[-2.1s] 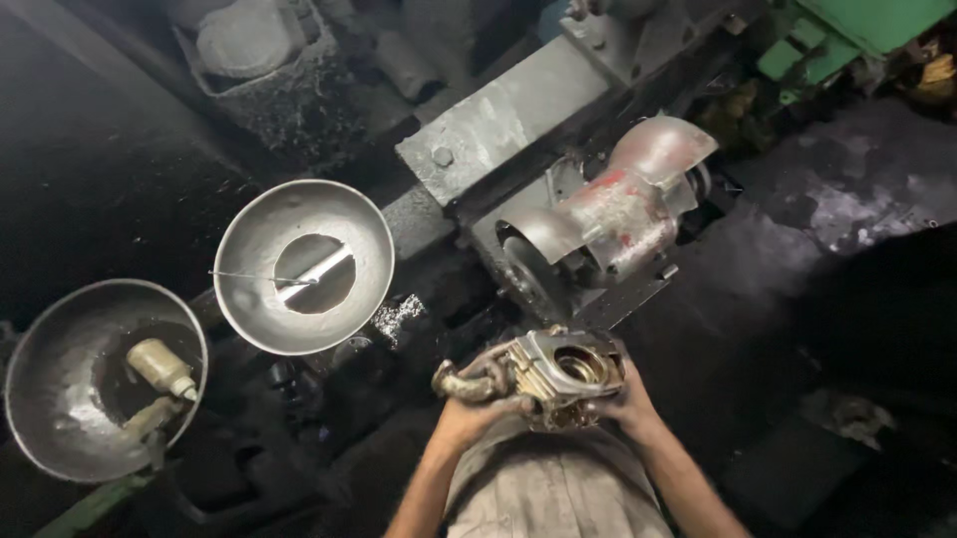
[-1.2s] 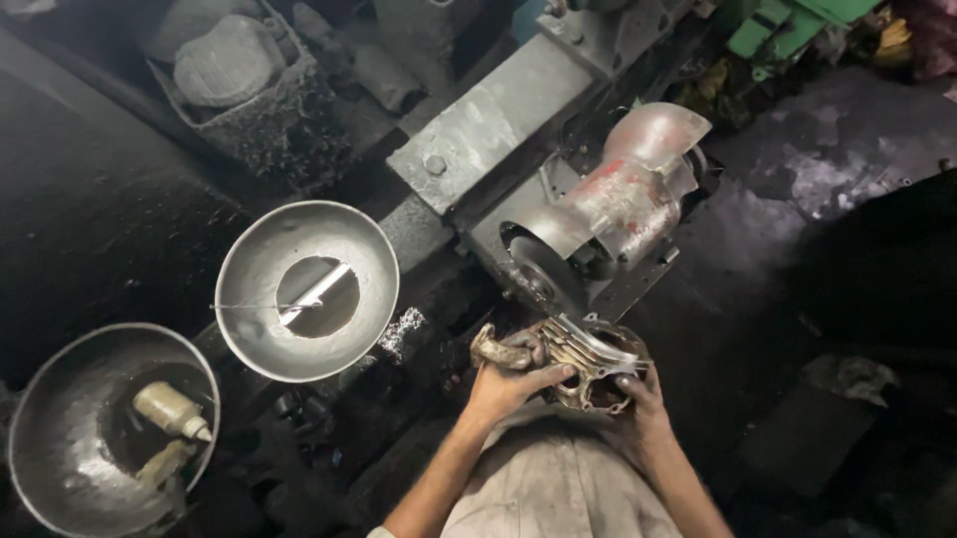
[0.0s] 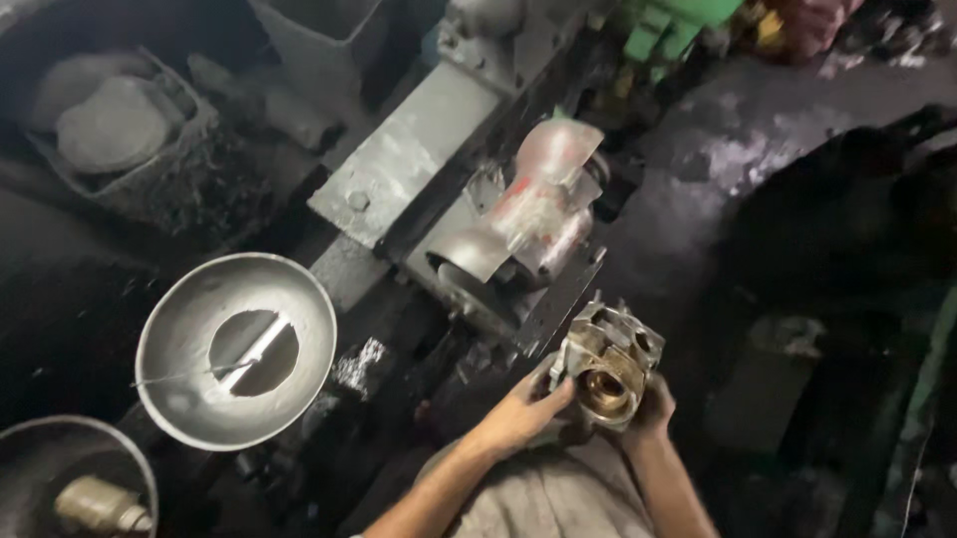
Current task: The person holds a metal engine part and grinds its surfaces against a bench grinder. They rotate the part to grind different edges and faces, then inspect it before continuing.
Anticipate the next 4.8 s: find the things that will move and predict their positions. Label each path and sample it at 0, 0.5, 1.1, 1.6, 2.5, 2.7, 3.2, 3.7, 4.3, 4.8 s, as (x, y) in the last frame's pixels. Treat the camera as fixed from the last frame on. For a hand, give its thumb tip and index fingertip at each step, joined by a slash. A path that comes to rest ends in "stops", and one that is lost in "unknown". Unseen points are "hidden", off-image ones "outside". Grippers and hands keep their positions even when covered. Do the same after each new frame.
metal engine cylinder head with curved pipe: (607, 366) (560, 365) (561, 367) (551, 376) (555, 357) (547, 362) (555, 370) (550, 369) (562, 352) (539, 361)
left hand: (567, 389)/(563, 368) (522, 363)/(526, 354) (524, 365)/(529, 358) (511, 384)/(519, 375) (516, 357)/(529, 345) (508, 363)/(518, 354) (513, 366)/(519, 357) (514, 373)/(520, 365) (523, 354)/(530, 348) (498, 365)/(507, 362)
right hand: (642, 375)/(616, 353) (588, 353)/(570, 337) (594, 353)/(568, 351) (585, 362)/(563, 363) (576, 350)/(567, 329) (578, 346)/(562, 343) (590, 357)/(570, 357) (588, 365)/(569, 368) (576, 344)/(566, 325) (571, 341)/(554, 347)

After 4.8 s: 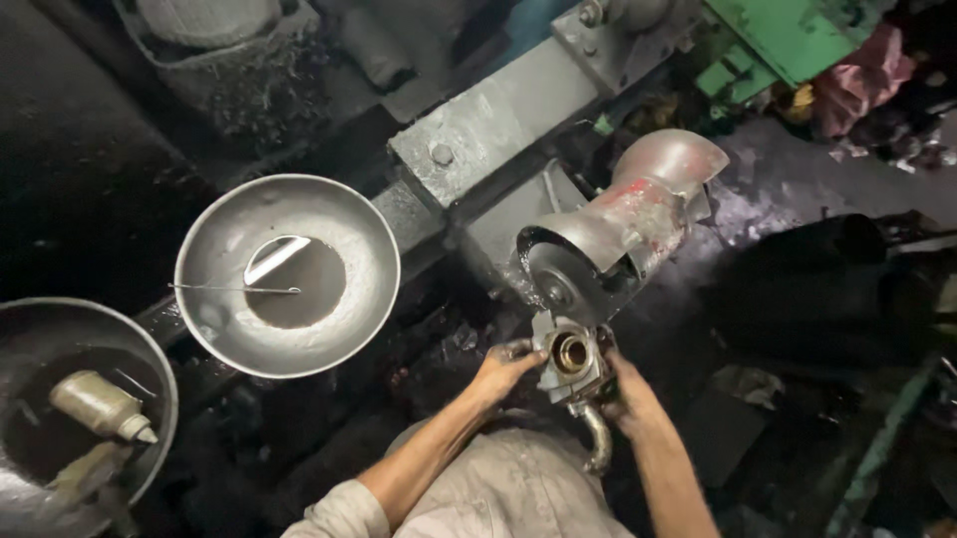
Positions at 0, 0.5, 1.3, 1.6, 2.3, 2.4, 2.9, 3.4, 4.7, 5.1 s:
metal engine cylinder head with curved pipe: (576, 362) (564, 425) (571, 379) (577, 381) (584, 385) (582, 387) (606, 395) (568, 379) (601, 376) (585, 350)
left hand: (544, 356)/(548, 355) (526, 424)/(527, 368) (562, 385)/(543, 343) (589, 378)/(564, 347) (604, 389)/(568, 355) (605, 394)/(564, 358) (630, 448)/(580, 368) (584, 416)/(544, 358) (566, 408)/(565, 364) (560, 375)/(571, 368)
right hand: (607, 350)/(585, 351) (587, 397)/(565, 400) (584, 406)/(596, 373) (599, 377)/(598, 368) (594, 371)/(594, 358) (592, 375)/(594, 361) (617, 401)/(618, 375) (584, 389)/(586, 358) (625, 416)/(644, 350) (608, 393)/(651, 343)

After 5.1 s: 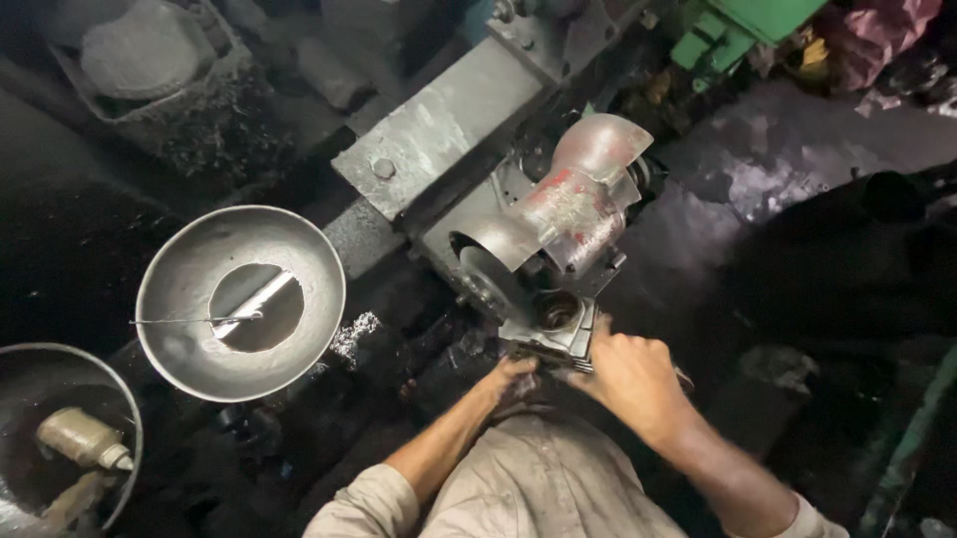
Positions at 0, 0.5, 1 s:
metal engine cylinder head with curved pipe: (553, 332) (518, 346) (519, 353)
left hand: (539, 360)/(555, 351) (511, 364)/(529, 349) (512, 378)/(512, 338)
right hand: (564, 375)/(606, 318) (532, 385)/(555, 360) (529, 392)/(553, 350)

